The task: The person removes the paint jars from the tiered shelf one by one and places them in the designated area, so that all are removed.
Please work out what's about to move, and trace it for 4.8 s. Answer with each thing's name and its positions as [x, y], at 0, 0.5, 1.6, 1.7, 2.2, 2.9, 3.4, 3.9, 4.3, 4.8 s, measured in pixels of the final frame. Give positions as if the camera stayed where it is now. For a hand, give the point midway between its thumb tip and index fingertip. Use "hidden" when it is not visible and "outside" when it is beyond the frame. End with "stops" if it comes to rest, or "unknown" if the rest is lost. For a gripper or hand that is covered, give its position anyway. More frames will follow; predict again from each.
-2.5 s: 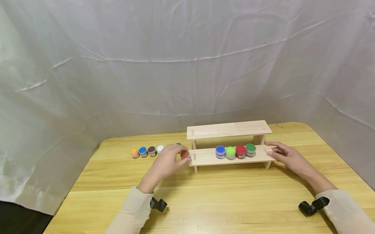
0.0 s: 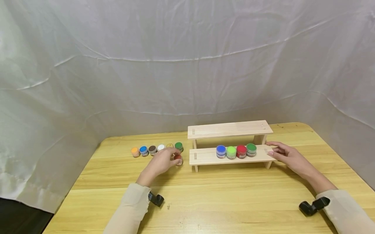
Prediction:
royal blue paint jar: [221, 151] [221, 151] [221, 151] [221, 151] [221, 150] [215, 156] [199, 157] [184, 157] [176, 156] [170, 155]
left hand: [182, 158] [187, 153] [219, 150] [221, 150] [226, 150] [219, 156] [203, 157] [189, 157] [181, 155] [174, 154]

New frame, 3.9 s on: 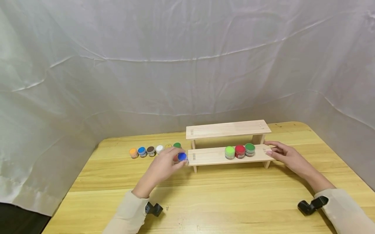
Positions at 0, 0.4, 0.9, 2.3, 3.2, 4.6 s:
royal blue paint jar: [182, 157] [175, 156] [168, 156] [167, 160] stops
left hand: [188, 158] [179, 156] [172, 155] [172, 160] [173, 157] [216, 150]

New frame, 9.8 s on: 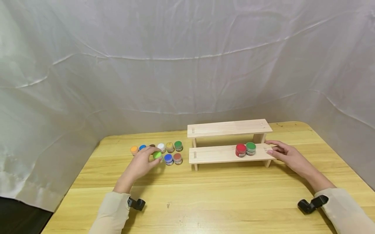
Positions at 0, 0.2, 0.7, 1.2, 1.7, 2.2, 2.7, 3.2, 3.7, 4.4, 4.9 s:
left hand: [163, 155] [162, 156] [163, 157] [164, 159] [163, 156] [170, 151] [188, 150] [208, 148] [226, 148] [242, 148] [245, 149]

